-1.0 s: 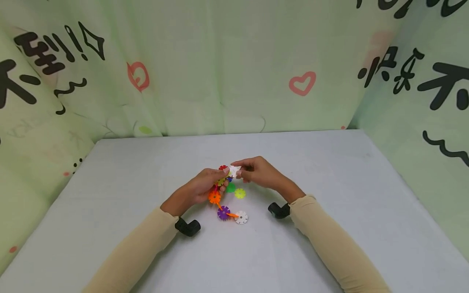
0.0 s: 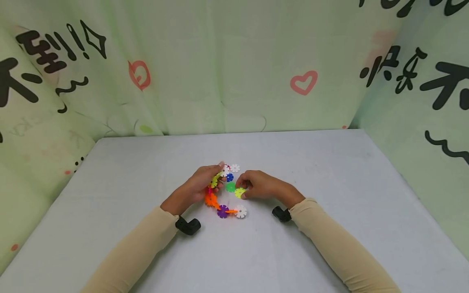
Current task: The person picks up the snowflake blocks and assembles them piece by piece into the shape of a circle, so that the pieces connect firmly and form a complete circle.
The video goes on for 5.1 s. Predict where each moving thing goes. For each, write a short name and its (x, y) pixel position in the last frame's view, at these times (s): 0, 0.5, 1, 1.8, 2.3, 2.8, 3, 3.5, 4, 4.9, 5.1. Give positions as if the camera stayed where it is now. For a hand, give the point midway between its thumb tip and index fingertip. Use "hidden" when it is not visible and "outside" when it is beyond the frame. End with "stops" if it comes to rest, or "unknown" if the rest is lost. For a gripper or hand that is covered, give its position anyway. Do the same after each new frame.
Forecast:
white snowflake block: (226, 171) (223, 174) (226, 175) (228, 176) (229, 175) (227, 176) (223, 174) (220, 177) stops
yellow snowflake block: (240, 193) (241, 186) (237, 174) (236, 173) (235, 172) (234, 171) (230, 170) stops
right hand: (246, 192) (246, 185) (245, 173) (244, 175) (244, 174) (242, 174) (243, 173) (242, 165) (240, 169) (242, 162) (242, 163)

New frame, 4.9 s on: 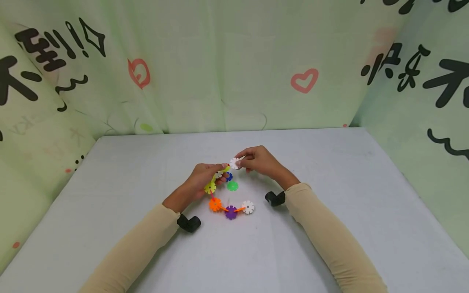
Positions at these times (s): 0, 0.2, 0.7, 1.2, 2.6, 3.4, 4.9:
white snowflake block: (219, 175) (220, 175) (221, 174) (220, 174) (204, 180) (206, 183) (217, 185)
yellow snowflake block: (226, 169) (226, 170) (227, 169) (227, 169) (208, 174) (210, 175) (221, 177)
white snowflake block: (234, 164) (234, 165) (233, 166) (233, 165) (214, 168) (217, 171) (227, 173)
green snowflake block: (232, 186) (232, 186) (232, 186) (232, 186) (232, 186) (233, 186) (234, 172)
left hand: (234, 169) (235, 169) (235, 168) (234, 166) (221, 167) (222, 168) (234, 170)
right hand: (242, 161) (242, 162) (242, 163) (244, 163) (239, 180) (240, 184) (245, 173)

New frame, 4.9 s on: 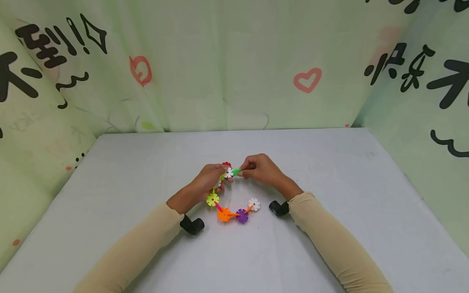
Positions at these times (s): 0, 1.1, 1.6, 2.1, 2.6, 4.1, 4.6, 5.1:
white snowflake block: (218, 184) (217, 183) (207, 190) (207, 191) (206, 192) (212, 193) stops
yellow snowflake block: (223, 177) (222, 176) (210, 182) (209, 183) (209, 184) (214, 185) stops
white snowflake block: (229, 173) (228, 171) (215, 174) (214, 177) (213, 177) (219, 178) stops
green snowflake block: (236, 172) (235, 170) (222, 171) (220, 173) (219, 173) (225, 172) stops
right hand: (246, 173) (245, 171) (241, 172) (235, 173) (237, 173) (237, 164) stops

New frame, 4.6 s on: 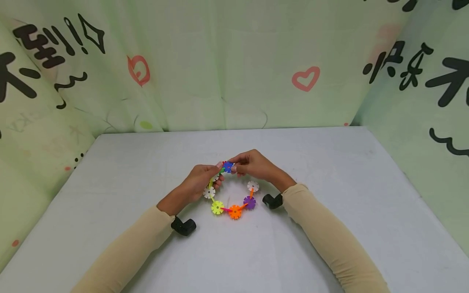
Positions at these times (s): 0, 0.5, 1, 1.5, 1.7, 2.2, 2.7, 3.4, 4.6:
white snowflake block: (215, 177) (217, 178) (211, 179) (210, 182) (209, 183) (209, 184) (208, 185) (211, 181) (216, 178)
green snowflake block: (221, 172) (222, 172) (216, 173) (214, 176) (214, 176) (213, 177) (213, 178) (215, 175) (220, 171)
blue snowflake block: (228, 167) (228, 166) (222, 169) (220, 171) (220, 172) (219, 172) (219, 173) (221, 170) (226, 166)

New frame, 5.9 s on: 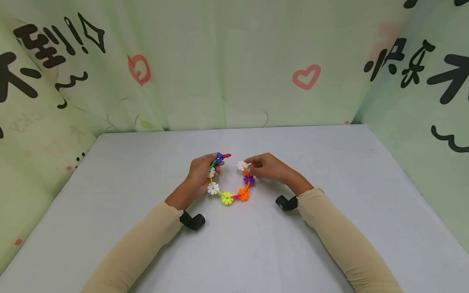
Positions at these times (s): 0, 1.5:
red snowflake block: (226, 155) (231, 164)
left hand: (224, 154) (231, 162)

